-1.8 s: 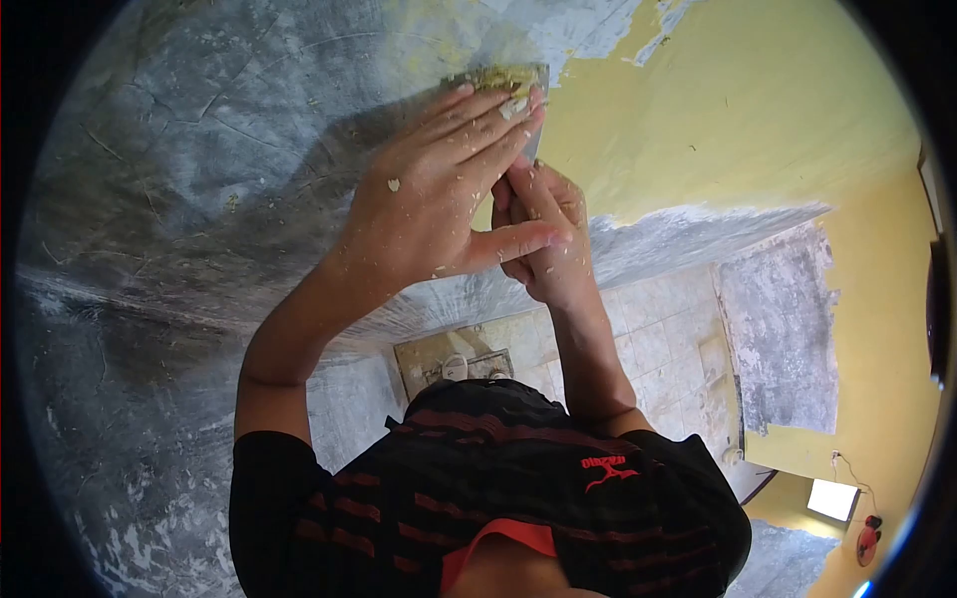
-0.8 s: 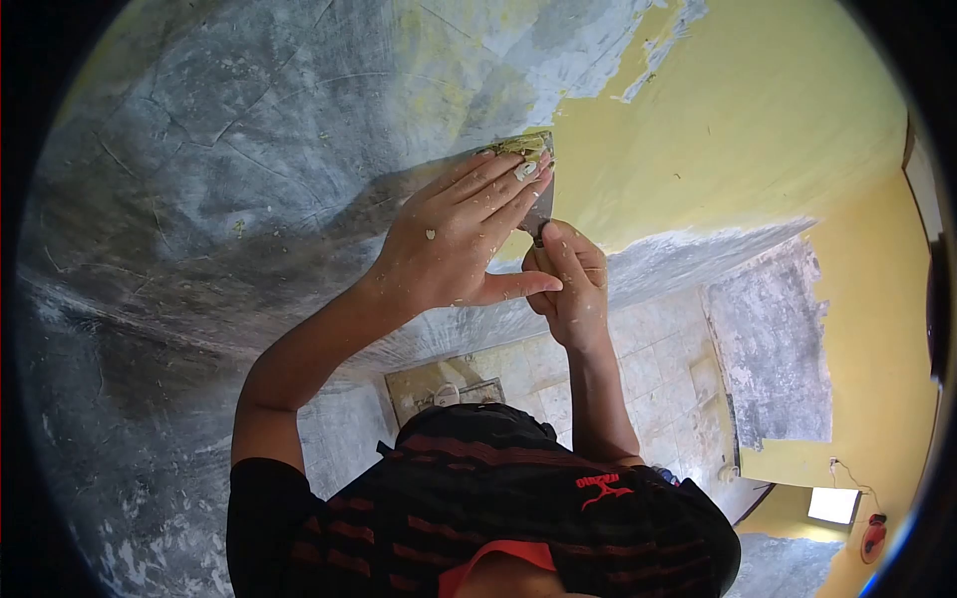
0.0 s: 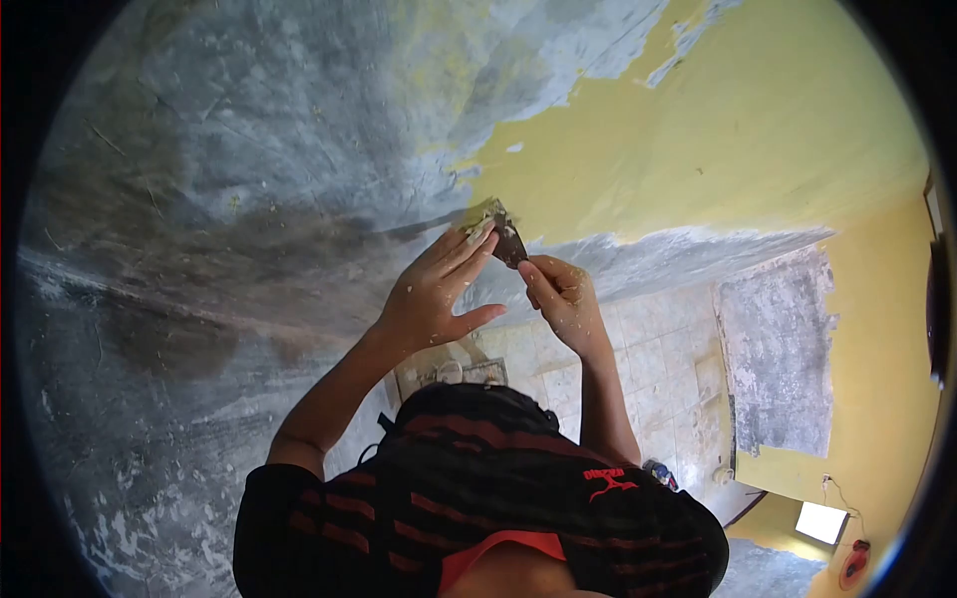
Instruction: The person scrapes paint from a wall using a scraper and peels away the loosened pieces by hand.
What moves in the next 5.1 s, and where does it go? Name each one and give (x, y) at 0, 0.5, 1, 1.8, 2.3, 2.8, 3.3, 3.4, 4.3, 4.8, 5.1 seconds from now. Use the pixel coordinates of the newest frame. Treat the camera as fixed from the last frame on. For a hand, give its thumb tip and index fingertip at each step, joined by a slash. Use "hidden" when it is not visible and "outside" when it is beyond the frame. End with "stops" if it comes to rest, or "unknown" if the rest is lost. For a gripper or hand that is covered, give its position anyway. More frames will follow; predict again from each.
metal paint scraper with wooden handle: (510, 248) (528, 302) (519, 259) (506, 236) (506, 225) (507, 219) (516, 216) (517, 211) (503, 203) (499, 213) (498, 211)
left hand: (505, 314)/(494, 236) (412, 342)/(398, 331) (498, 326)/(502, 274) (439, 259)/(444, 225) (416, 240)/(425, 209) (389, 233)/(410, 201) (503, 275)/(505, 231) (513, 288)/(521, 236) (530, 294)/(510, 192) (520, 303)/(509, 194) (519, 300)/(512, 191)
right hand: (527, 267)/(518, 273) (538, 320)/(540, 320) (523, 276)/(510, 301) (517, 249)/(492, 263) (519, 241)/(498, 255) (515, 234)/(503, 251) (517, 232)/(507, 271) (522, 230)/(508, 268) (504, 209)/(488, 259) (500, 218)/(488, 274) (499, 214)/(486, 271)

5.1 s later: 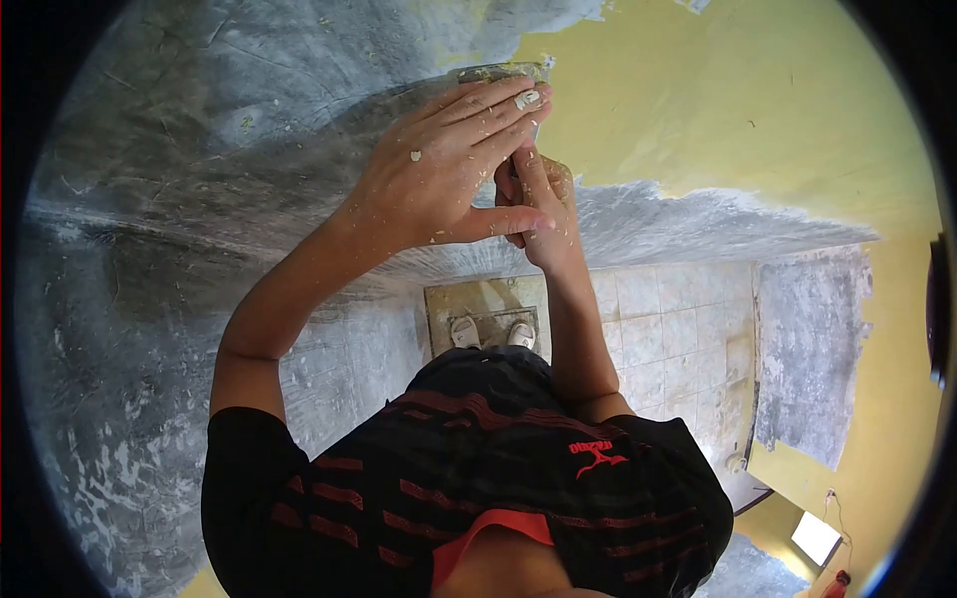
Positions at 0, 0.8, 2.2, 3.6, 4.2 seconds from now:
metal paint scraper with wooden handle: (525, 129) (535, 116) (524, 119) (480, 176) (503, 202)
left hand: (543, 226)/(540, 107) (557, 212)/(550, 80) (550, 209)/(540, 79) (428, 222)/(420, 193) (483, 279)/(481, 226)
right hand: (527, 133)/(512, 195) (549, 125)/(517, 158) (525, 121)/(497, 164) (497, 196)/(492, 221) (511, 232)/(500, 227)

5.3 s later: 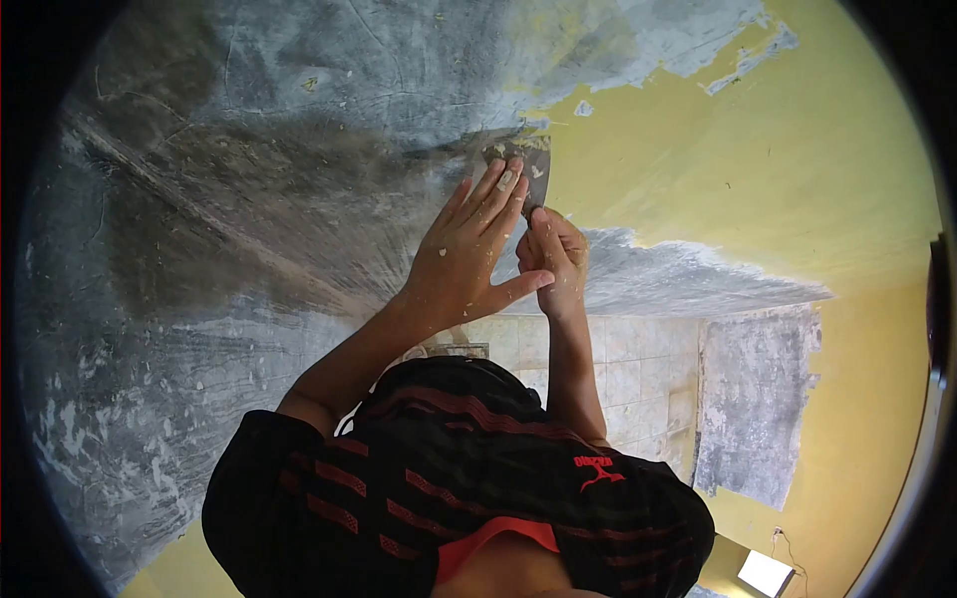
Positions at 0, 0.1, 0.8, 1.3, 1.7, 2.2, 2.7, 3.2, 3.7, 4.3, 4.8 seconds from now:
metal paint scraper with wooden handle: (534, 190) (540, 180) (552, 141) (545, 150) (554, 151) (567, 134) (567, 157) (568, 162) (569, 161) (569, 162) (579, 165)
left hand: (550, 279)/(524, 180) (556, 270)/(530, 168) (562, 242)/(560, 134) (564, 245)/(561, 136) (566, 244)/(570, 139) (579, 233)/(585, 122) (576, 244)/(583, 139) (584, 242)/(580, 146) (581, 243)/(586, 141) (578, 244)/(589, 146) (585, 242)/(595, 149)
right hand: (539, 211)/(535, 240) (545, 202)/(539, 230) (548, 167)/(528, 188) (550, 171)/(528, 187) (553, 176)/(532, 184) (564, 159)/(541, 175) (566, 173)/(540, 187) (562, 180)/(538, 192) (566, 174)/(537, 185) (564, 173)/(535, 189) (571, 175)/(543, 194)

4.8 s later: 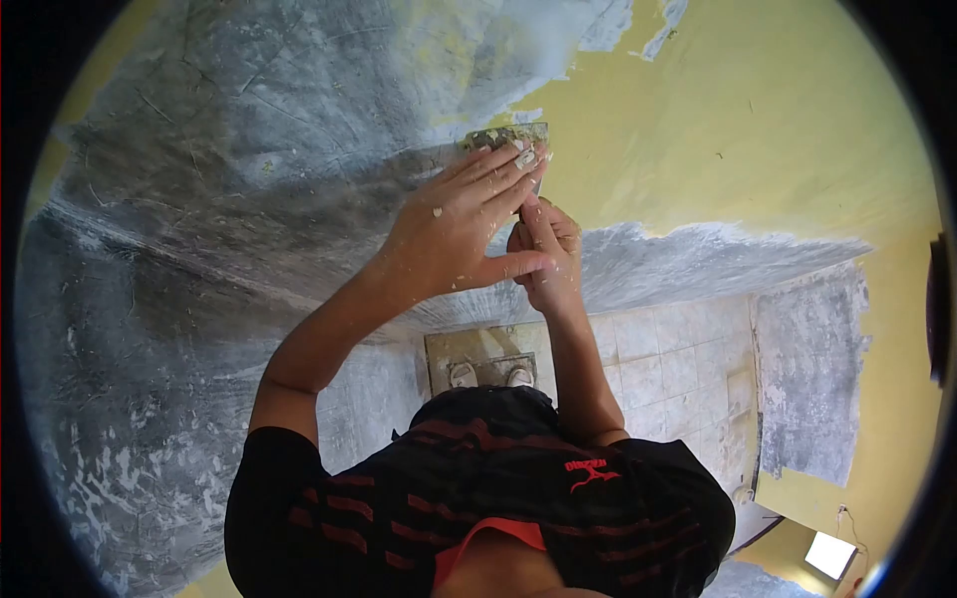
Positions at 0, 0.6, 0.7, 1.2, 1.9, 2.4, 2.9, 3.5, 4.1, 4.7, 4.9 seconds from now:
metal paint scraper with wooden handle: (529, 179) (539, 162) (540, 162) (558, 163) (620, 185) (630, 126) (636, 121) (621, 124) (632, 95) (618, 129) (624, 125)
left hand: (546, 259)/(538, 159) (565, 250)/(552, 148) (569, 246)/(556, 141) (575, 253)/(570, 150) (557, 306)/(575, 237) (596, 135)/(638, 110) (606, 137)/(643, 111) (593, 133)/(635, 105) (599, 109)/(642, 84) (589, 145)/(627, 118) (592, 141)/(630, 115)
right hand: (528, 190)/(504, 216) (542, 179)/(514, 204) (544, 175)/(515, 202) (570, 185)/(544, 210) (633, 213)/(604, 220) (643, 144)/(617, 158) (642, 143)/(615, 151) (639, 134)/(607, 153) (645, 111)/(618, 130) (626, 144)/(601, 162) (633, 139)/(605, 158)

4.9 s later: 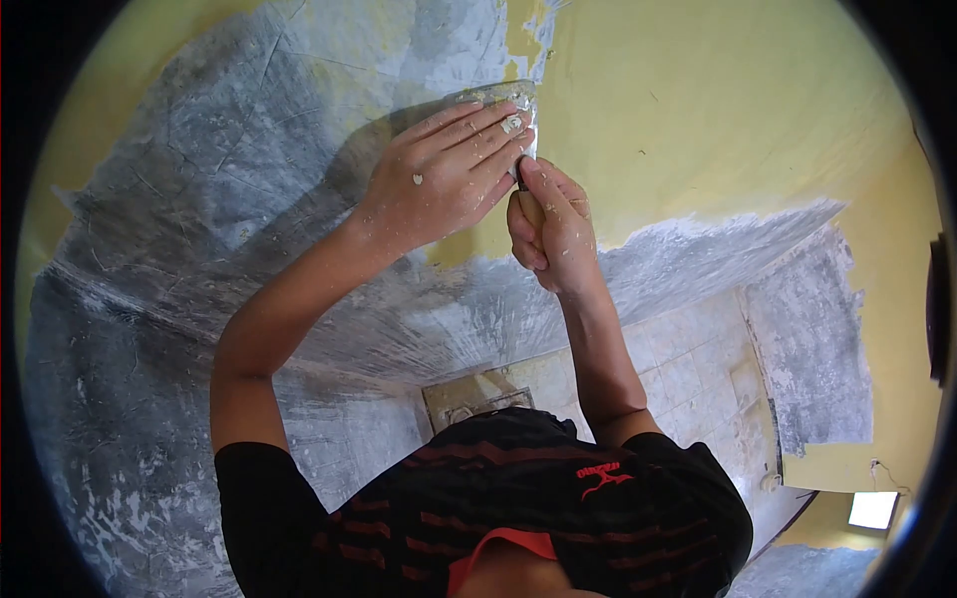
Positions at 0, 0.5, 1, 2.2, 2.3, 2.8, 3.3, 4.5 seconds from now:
metal paint scraper with wooden handle: (522, 147) (524, 124) (527, 101) (533, 93) (532, 116) (545, 237) (543, 317) (536, 126)
left hand: (499, 168)/(524, 136) (496, 140)/(526, 105) (504, 126)/(535, 92) (507, 126)/(542, 89) (510, 138)/(541, 100) (523, 287)/(535, 228) (500, 354)/(503, 325) (495, 164)/(545, 111)
right hand: (533, 157)/(511, 179) (534, 129)/(509, 152) (539, 115)/(522, 145) (544, 105)/(525, 141) (544, 123)/(523, 158) (543, 262)/(540, 272) (538, 339)/(540, 333) (533, 161)/(549, 129)

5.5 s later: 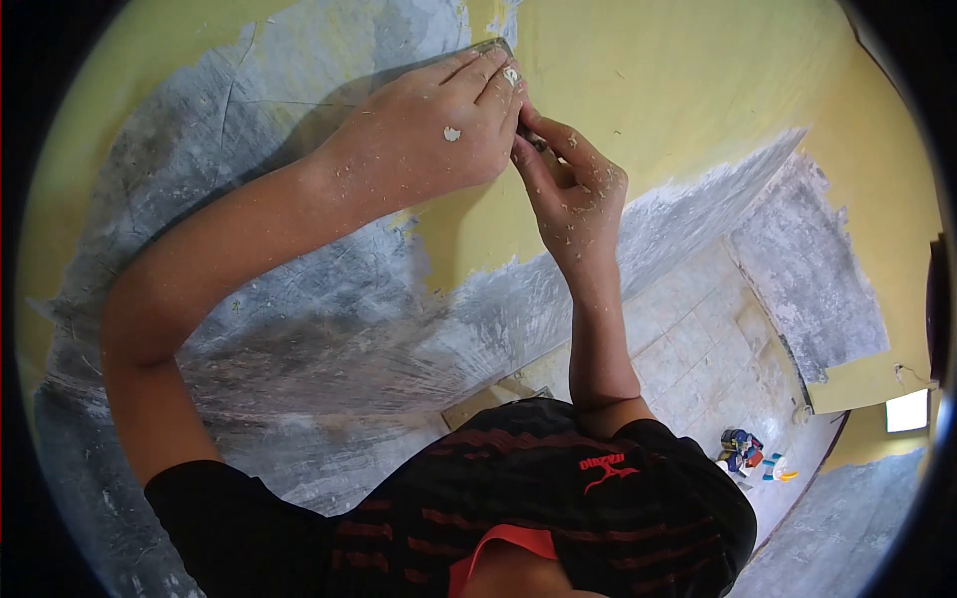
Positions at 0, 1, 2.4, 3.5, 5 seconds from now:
left hand: (472, 112)/(505, 80) (474, 124)/(505, 94) (475, 132)/(505, 102) (475, 131)/(504, 104) (471, 109)/(507, 77)
right hand: (507, 144)/(522, 120) (507, 153)/(518, 130) (503, 162)/(514, 142) (504, 163)/(520, 139) (500, 138)/(518, 117)

